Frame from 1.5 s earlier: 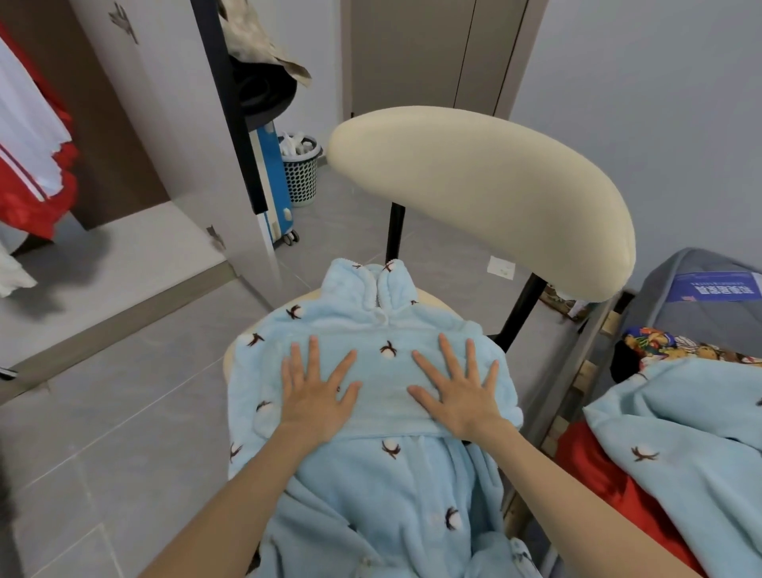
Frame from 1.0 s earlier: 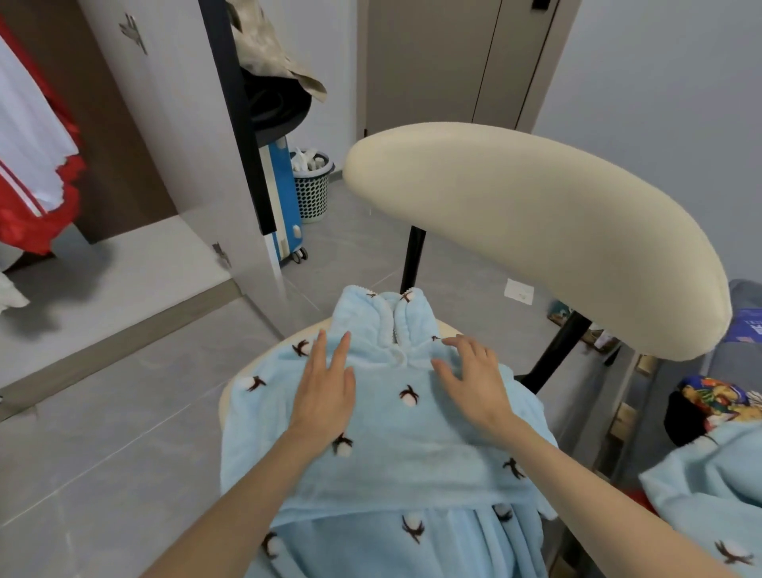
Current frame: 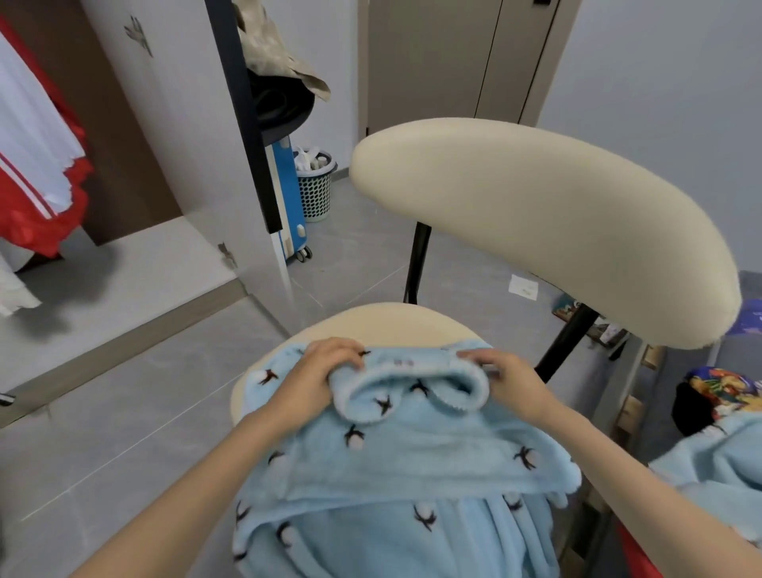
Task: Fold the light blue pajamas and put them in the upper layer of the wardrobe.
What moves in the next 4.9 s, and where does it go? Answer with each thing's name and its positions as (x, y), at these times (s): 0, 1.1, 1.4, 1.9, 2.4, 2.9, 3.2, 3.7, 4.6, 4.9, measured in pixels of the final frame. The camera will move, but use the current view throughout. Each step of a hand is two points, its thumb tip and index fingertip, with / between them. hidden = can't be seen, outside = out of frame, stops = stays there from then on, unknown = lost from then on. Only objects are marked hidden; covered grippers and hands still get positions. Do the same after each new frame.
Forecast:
light blue pajama top: (402, 471) (392, 418) (391, 376) (397, 443) (405, 463) (409, 466) (417, 473) (417, 485) (399, 433) (393, 416)
left hand: (332, 380)/(362, 369) (331, 316)/(339, 295) (297, 270)/(324, 247) (325, 427)/(346, 362) (344, 479)/(365, 399) (311, 425)/(337, 384) (294, 528)/(332, 486) (394, 454)/(395, 435) (389, 386)/(376, 353) (380, 369)/(367, 338)
right hand: (483, 381)/(456, 372) (449, 323)/(444, 300) (476, 272)/(449, 244) (470, 421)/(445, 362) (455, 475)/(449, 404) (526, 424)/(503, 390) (559, 481)/(539, 455) (482, 453)/(479, 412) (414, 386)/(434, 349) (406, 369)/(421, 334)

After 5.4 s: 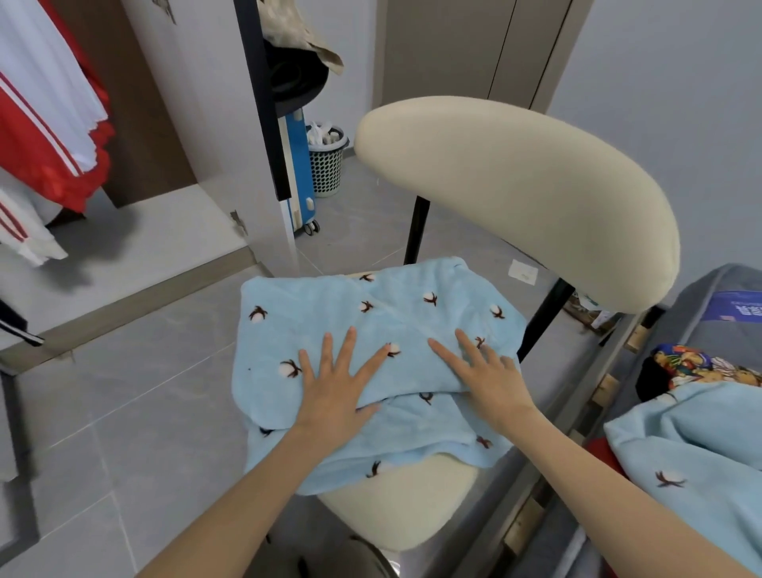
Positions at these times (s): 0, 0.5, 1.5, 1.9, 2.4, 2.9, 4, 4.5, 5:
light blue pajama top: (381, 364) (387, 380) (383, 380) (382, 383) (378, 389) (383, 387) (381, 385) (380, 382) (383, 399)
left hand: (384, 395)/(380, 342) (319, 367)/(379, 314) (373, 368)/(367, 334) (339, 295)/(335, 272) (293, 308)/(302, 282) (375, 302)/(375, 272) (370, 333)/(361, 306) (348, 323)/(326, 294) (326, 372)/(301, 366)
right hand: (462, 373)/(439, 333) (499, 345)/(464, 315) (460, 360)/(463, 350) (411, 287)/(410, 269) (426, 282)/(421, 281) (458, 287)/(462, 270) (443, 348)/(449, 322) (405, 449)/(369, 399) (462, 402)/(425, 395)

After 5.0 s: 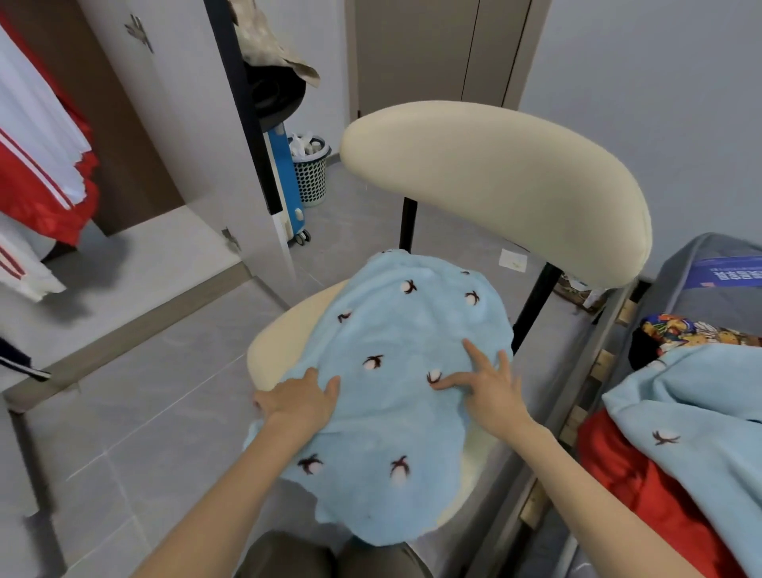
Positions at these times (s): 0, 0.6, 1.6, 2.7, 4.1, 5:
light blue pajama top: (393, 393) (404, 404) outside (400, 397) (376, 380) (361, 361)
left hand: (337, 373)/(311, 370) (377, 357)/(329, 329) (325, 456)/(270, 237) (337, 346)/(329, 305) (340, 331)/(304, 306) (333, 323)/(279, 297)
right hand: (467, 388)/(432, 385) (434, 381)/(492, 366) (653, 457)/(643, 255) (456, 377)/(456, 321) (406, 342)/(442, 306) (390, 330)/(426, 316)

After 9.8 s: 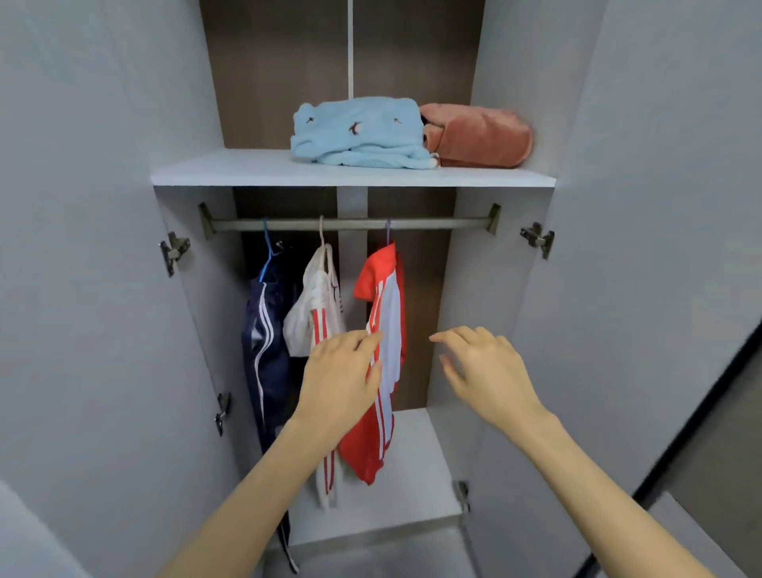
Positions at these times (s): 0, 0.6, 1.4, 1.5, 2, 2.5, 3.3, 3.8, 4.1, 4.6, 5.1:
left hand: (378, 357)/(381, 330) outside unknown
right hand: (443, 352)/(432, 333) outside unknown

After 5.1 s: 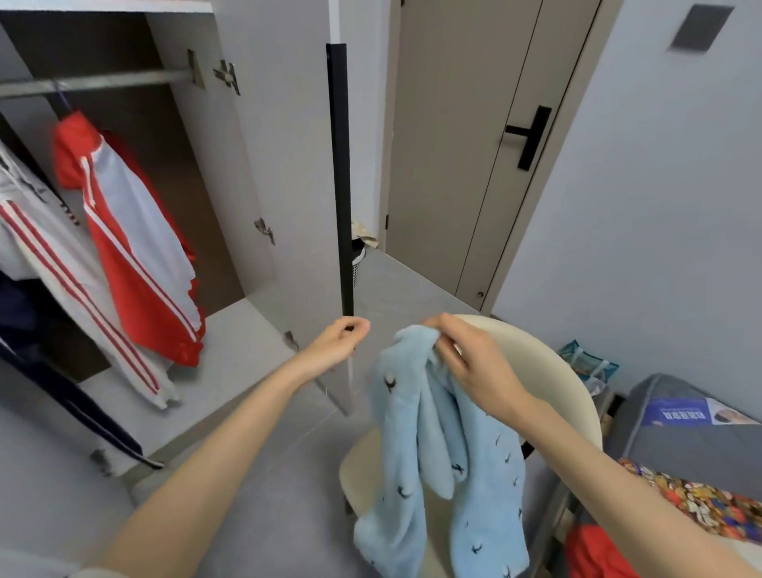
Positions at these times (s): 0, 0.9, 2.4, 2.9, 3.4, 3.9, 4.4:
light blue pajama pants: (441, 453) (453, 479) (424, 387) (289, 436) (110, 468) (41, 441) outside
left hand: (368, 316)/(370, 324) (434, 398)/(425, 380) (379, 341)/(382, 341) (239, 265)/(247, 279) (106, 317)/(107, 282) outside outside
right hand: (434, 333)/(421, 337) (497, 347)/(488, 342) (452, 236)/(450, 250) (260, 383)/(285, 300) (202, 256)/(197, 247) (71, 180)/outside (71, 144)/(52, 137)

